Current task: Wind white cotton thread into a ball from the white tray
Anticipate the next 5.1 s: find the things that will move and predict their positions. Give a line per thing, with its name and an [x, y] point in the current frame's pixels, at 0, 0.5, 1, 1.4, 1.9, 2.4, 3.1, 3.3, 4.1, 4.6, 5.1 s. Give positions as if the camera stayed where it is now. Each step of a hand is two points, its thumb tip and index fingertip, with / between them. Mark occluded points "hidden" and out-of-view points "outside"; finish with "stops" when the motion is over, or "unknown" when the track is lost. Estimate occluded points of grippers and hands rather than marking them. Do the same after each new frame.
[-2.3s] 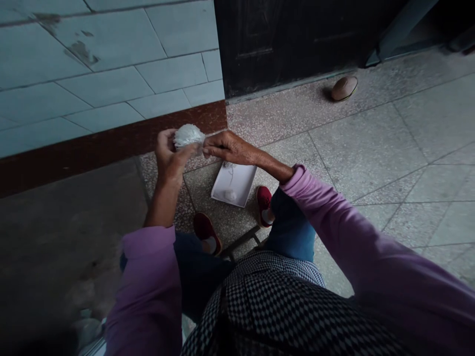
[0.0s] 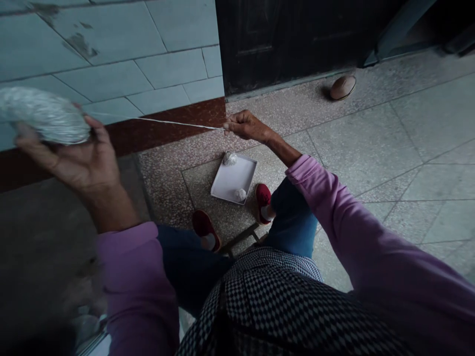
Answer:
large white cotton thread ball: [43, 116] [92, 121] [130, 125] [176, 129] [183, 137] [200, 145] [187, 133] [188, 139] [170, 131] [188, 142] [185, 135]
right hand: [209, 120]/[227, 133] [252, 113]/[259, 119] [234, 126]/[226, 120] [187, 142]/[190, 143] [189, 135]/[201, 145] [190, 120]/[204, 132] [173, 153]/[180, 142] [181, 156]/[184, 143] [188, 146]/[193, 149] [187, 129]/[204, 146] [201, 150]/[208, 158]

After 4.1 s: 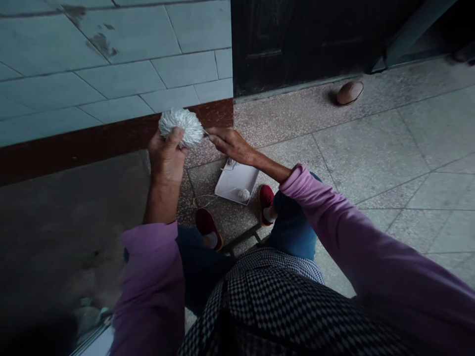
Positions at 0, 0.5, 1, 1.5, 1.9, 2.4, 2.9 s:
large white cotton thread ball: [181, 129] [197, 140] [195, 133] [214, 149] [202, 139] [194, 137] [203, 141]
left hand: [185, 130]/[177, 128] [210, 143]/[197, 131] [198, 138]/[188, 128] [217, 150]/[213, 146] [196, 143]/[196, 133] [206, 142]/[192, 132] [200, 145]/[200, 135]
right hand: [197, 144]/[201, 147] [197, 127]/[213, 144] [208, 149]/[215, 156] [199, 119]/[223, 136] [195, 127]/[219, 138] [196, 142]/[211, 152] [197, 129]/[218, 141]

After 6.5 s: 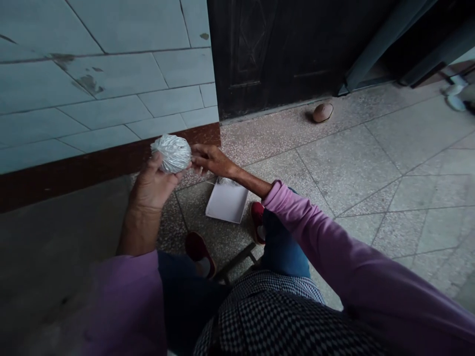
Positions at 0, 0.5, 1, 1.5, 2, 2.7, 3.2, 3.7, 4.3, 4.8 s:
large white cotton thread ball: [171, 153] [179, 158] [186, 162] [168, 155] [195, 170] [176, 159] [196, 174] [145, 169] [182, 215] [209, 247]
right hand: [183, 161]/[184, 159] [184, 161]/[200, 167] [186, 152]/[205, 161] [182, 185]/[194, 191] [181, 148]/[212, 155] [187, 175]/[198, 181] [184, 157]/[205, 164] [250, 138]/[259, 142] [250, 142]/[248, 141] [236, 252]/[242, 241]

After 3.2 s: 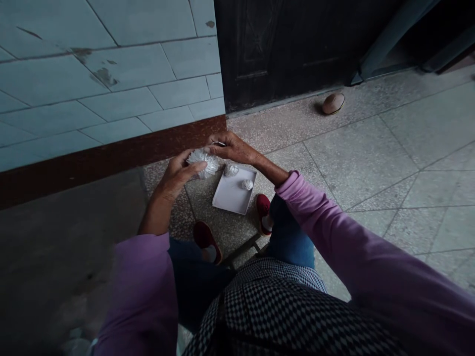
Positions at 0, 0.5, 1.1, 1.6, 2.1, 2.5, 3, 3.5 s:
large white cotton thread ball: [203, 163] [156, 156] [190, 200] [214, 231] [229, 205] [220, 171] [213, 160] [139, 132]
left hand: [207, 164]/[203, 155] [134, 147]/[148, 145] unknown
right hand: [191, 146]/[211, 154] [255, 128]/[264, 133] [256, 133]/[253, 132] [239, 235]/[245, 227] [228, 183]/[244, 194] [221, 192]/[231, 200] [220, 157]/[232, 161] [228, 154]/[239, 161]

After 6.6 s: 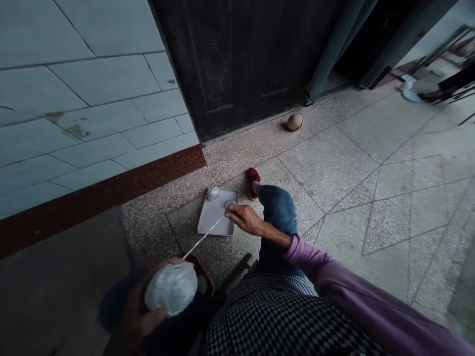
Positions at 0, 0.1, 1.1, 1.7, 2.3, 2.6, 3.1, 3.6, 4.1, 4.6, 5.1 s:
large white cotton thread ball: [171, 288] [185, 288] [174, 245] [184, 195] [181, 194] [190, 203] [194, 205] [198, 209] [201, 213] stops
left hand: [184, 281]/[183, 261] [188, 292]/[190, 267] [177, 248]/[175, 231] [178, 190]/[179, 186] [189, 194]/[177, 190] [197, 200]/[194, 199] [201, 201]/[196, 203] unknown
right hand: [215, 215]/[229, 219] [217, 213]/[232, 216] [236, 197]/[229, 198] [187, 204]/[200, 200] [187, 213]/[195, 214] [190, 196]/[202, 199] [184, 194]/[199, 199] [184, 195]/[200, 199] [186, 199]/[203, 202] [194, 205]/[204, 206] [193, 205]/[203, 206]

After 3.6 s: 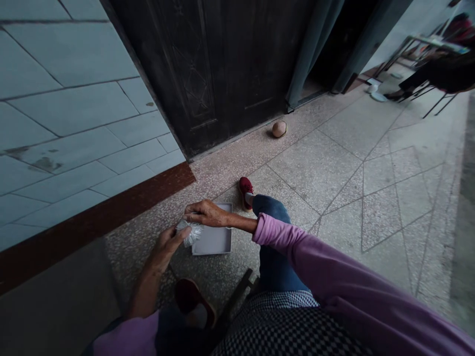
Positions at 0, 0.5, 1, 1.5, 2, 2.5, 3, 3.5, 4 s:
large white cotton thread ball: [188, 232] [193, 236] [193, 238] [192, 237] [190, 232] [190, 234] [191, 234] [176, 234] [160, 228]
right hand: [173, 219]/[191, 221] [175, 223]/[193, 224] [184, 228]/[195, 228] [184, 228]/[195, 227] [169, 213]/[194, 216] [170, 212]/[194, 217] [171, 215]/[194, 218] [173, 212]/[193, 215] [183, 231]/[189, 235]

